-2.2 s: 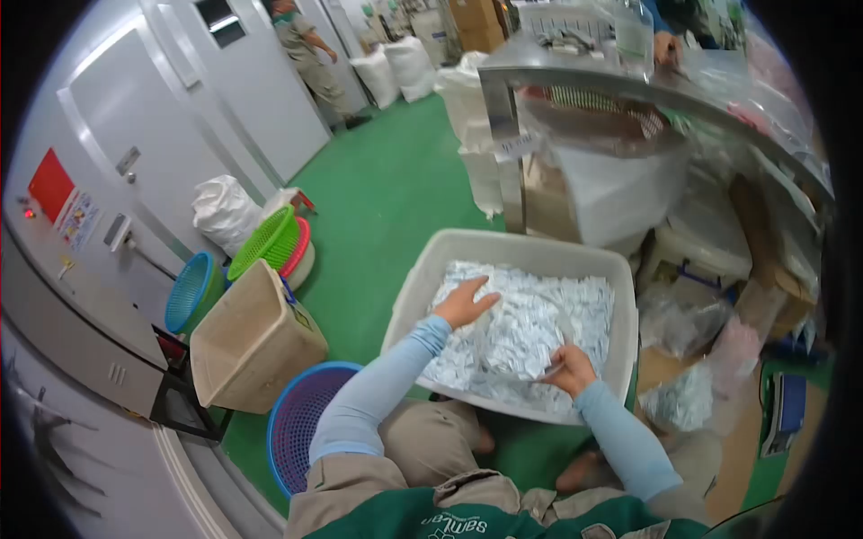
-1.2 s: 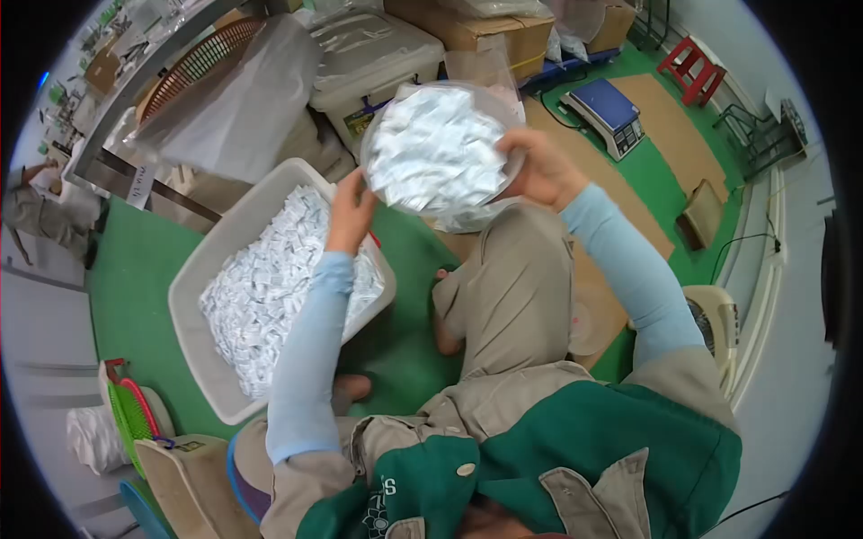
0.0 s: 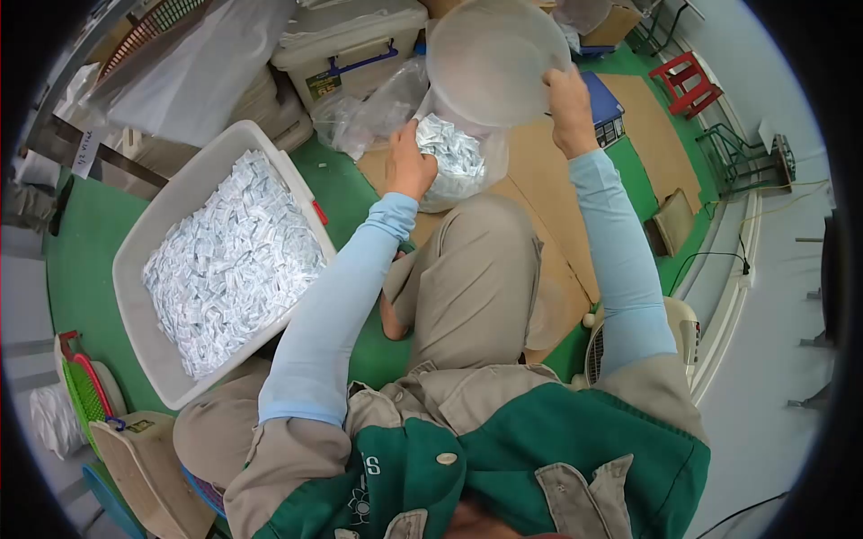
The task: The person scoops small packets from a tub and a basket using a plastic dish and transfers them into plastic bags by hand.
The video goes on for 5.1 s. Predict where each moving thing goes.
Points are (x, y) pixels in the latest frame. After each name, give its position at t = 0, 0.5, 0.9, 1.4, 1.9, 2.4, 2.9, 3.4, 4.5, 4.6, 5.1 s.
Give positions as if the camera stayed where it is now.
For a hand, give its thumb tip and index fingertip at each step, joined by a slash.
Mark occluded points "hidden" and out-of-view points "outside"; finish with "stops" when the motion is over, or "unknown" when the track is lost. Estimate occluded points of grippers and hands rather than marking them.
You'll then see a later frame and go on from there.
translucent round plastic dish: (496, 62) (472, 102) (489, 107) (469, 113) (295, 116) (161, 288) (198, 243) (225, 270) (216, 281) (226, 272) (236, 248)
clear plastic bag of white packets: (456, 159) (441, 169) (442, 170) (419, 180) (359, 209) stops
left hand: (422, 152)/(413, 118) (413, 128)/(412, 130) (405, 125)/(404, 122) (390, 132)/(388, 125) (197, 214)/(194, 201) (193, 315)/(165, 297) (199, 368)/(179, 327) (215, 373)/(194, 319) (207, 290)/(201, 255) (178, 285)/(180, 256) (150, 197)/(185, 187)
right hand: (545, 70)/(551, 50) (510, 108)/(504, 110) (525, 129)/(523, 116) (512, 132)/(506, 121) (345, 126)/(332, 90) (192, 287)/(155, 290) (230, 240)/(186, 245) (254, 287)/(213, 248) (241, 276)/(239, 259) (247, 271)/(243, 262) (297, 240)/(275, 227)

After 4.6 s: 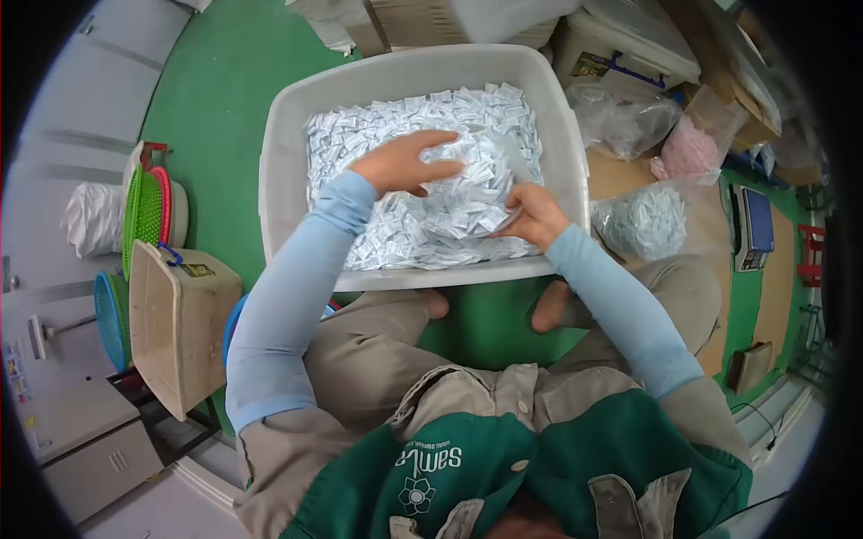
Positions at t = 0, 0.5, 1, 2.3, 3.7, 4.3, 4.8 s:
translucent round plastic dish: (472, 185) (560, 183) (738, 225) (744, 226) (725, 228) (480, 106) (451, 181)
clear plastic bag of white packets: (645, 222) (645, 222) (645, 222) (672, 239) (661, 237) (655, 228) (655, 228)
left hand: (460, 167)/(455, 139) (506, 64)/(517, 84) (665, 159)/(663, 139) (676, 187)/(664, 170) (674, 191)/(665, 170) (375, 175)/(354, 146) (386, 243)/(393, 195)
right hand: (508, 201)/(490, 187) (606, 216)/(578, 187) (758, 246)/(742, 219) (748, 245)/(743, 236) (736, 250)/(730, 235) (504, 117)/(490, 70) (516, 204)/(492, 145)

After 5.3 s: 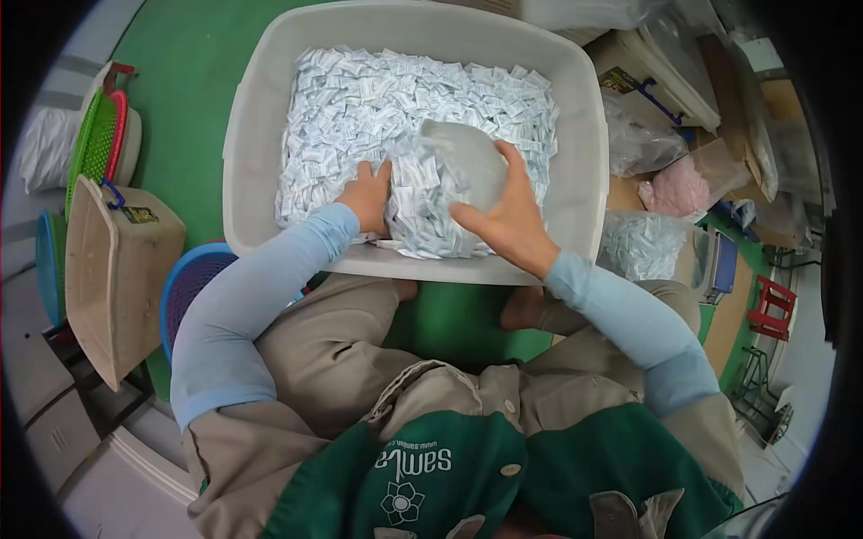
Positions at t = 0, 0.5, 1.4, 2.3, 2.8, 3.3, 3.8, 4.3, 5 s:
translucent round plastic dish: (458, 175) (451, 133) (734, 260) (747, 324) (615, 322) (615, 322) (615, 322) (615, 322) hidden
clear plastic bag of white packets: (645, 247) (645, 247) (645, 247) (673, 244) (666, 237) (658, 247) (708, 215) (678, 201) (690, 210)
left hand: (383, 234)/(385, 158) (463, 168)/(493, 126) (562, 174)/(558, 141) (693, 228)/(670, 187) (683, 208)/(676, 183) (672, 220)/(669, 214) (743, 168)/(741, 169) (685, 138)/(678, 132) (534, 104)/(529, 99)
right hand: (461, 210)/(503, 145) (503, 173)/(494, 138) (752, 286)/(737, 267) (735, 338)/(743, 349) (665, 317)/(683, 324) (696, 288)/(688, 289) (750, 259)/(742, 258) (718, 236)/(711, 233) (683, 219)/(678, 218)

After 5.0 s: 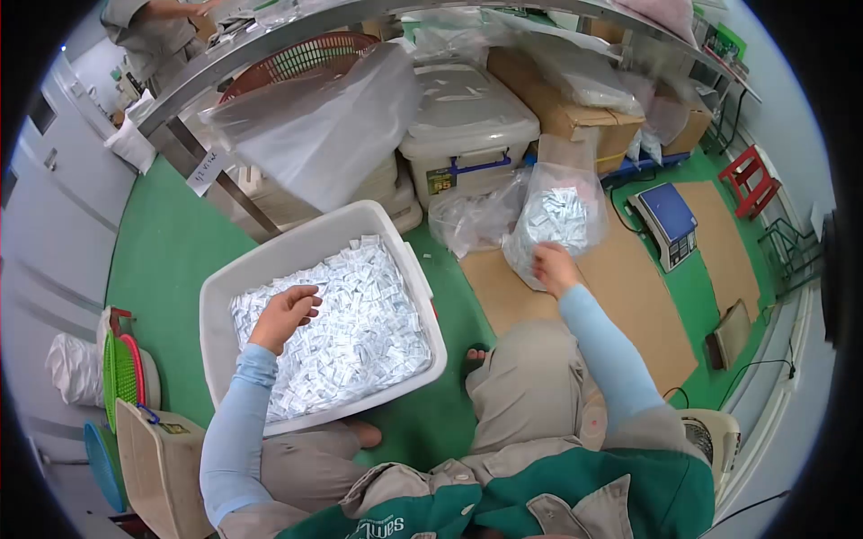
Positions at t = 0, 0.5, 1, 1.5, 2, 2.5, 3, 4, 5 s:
clear plastic bag: (458, 101) (458, 96) (443, 91) (443, 94) (367, 380) (330, 344) (343, 340) (220, 405) (206, 380)
left hand: (310, 300)/(317, 292) (297, 330)/(303, 319) (283, 327)/(287, 317) (313, 322)/(319, 306) (340, 337)/(299, 277) (247, 310)/(245, 293) (296, 338)/(270, 290) (153, 393)/(136, 356) (154, 387)/(143, 341)
right hand: (534, 247)/(533, 247) (448, 131)/(440, 111) (459, 121)/(459, 121) (472, 106)/(483, 110) (289, 289)/(306, 292) (359, 260)/(381, 244) (320, 288)/(306, 282) (258, 364)/(255, 353) (470, 244)/(467, 209)

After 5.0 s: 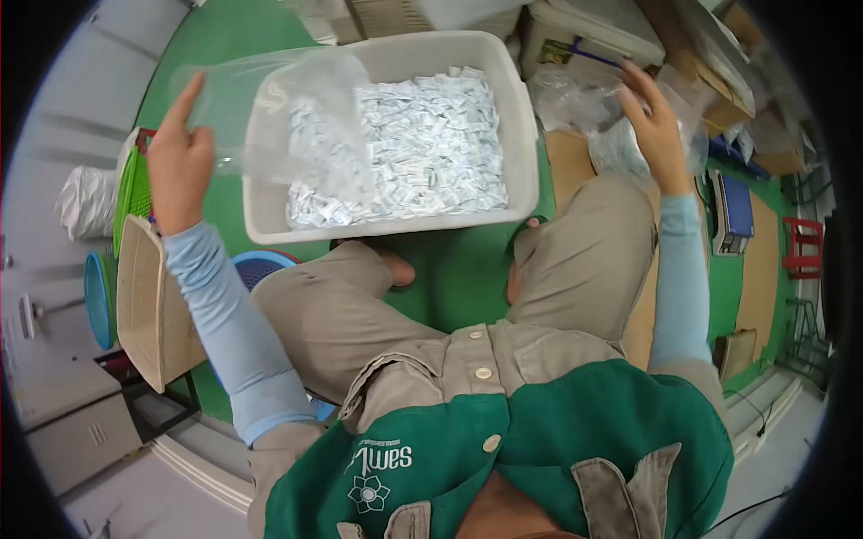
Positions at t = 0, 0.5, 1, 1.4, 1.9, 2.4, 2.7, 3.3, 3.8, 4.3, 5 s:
translucent round plastic dish: hidden (600, 255) (637, 228) (674, 198) (409, 50) (322, 158) (369, 104) (424, 130) (342, 158) (355, 153) (407, 100)
clear plastic bag: (283, 119) (230, 70) (75, 193) (189, 251) (200, 283) (219, 308) (209, 301) (173, 310) (171, 292) (162, 231) (223, 204)
left hand: (192, 138)/(200, 80) (106, 140)/(102, 113) (34, 271)/(18, 265) (147, 258)/(131, 244) (207, 222)/(197, 204) (246, 248)/(235, 232) (196, 281)/(179, 262) (144, 343)/(123, 328) (140, 313)/(121, 295) (117, 252)/(100, 230) (233, 129)/(218, 88)
right hand: (624, 90)/(623, 66) (615, 287)/(629, 302) (622, 284)/(623, 290) (663, 234)/(671, 223) (428, 44)/(442, 14) (343, 170)/(296, 167) (383, 125)/(352, 91) (424, 165)/(418, 110) (322, 190)/(347, 141) (383, 160)/(377, 152) (454, 77)/(427, 87)

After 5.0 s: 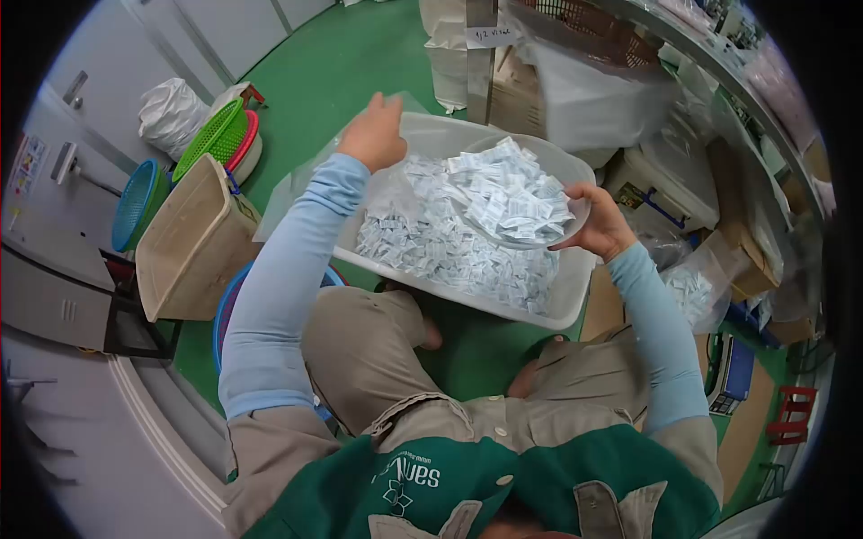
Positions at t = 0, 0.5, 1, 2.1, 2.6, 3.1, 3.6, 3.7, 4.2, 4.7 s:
translucent round plastic dish: (519, 193) (383, 170) hidden (416, 214) (467, 230) (430, 211) (451, 219) (449, 220) (428, 195) (311, 280)
clear plastic bag: (344, 189) (343, 233) hidden (304, 248) (304, 248) (304, 248) (304, 248) (304, 248) (304, 248) (268, 367)
left hand: (391, 137)/(393, 98) (351, 194)/(360, 137) unknown
right hand: (569, 189)/(544, 188) (389, 149)/(414, 135) unknown

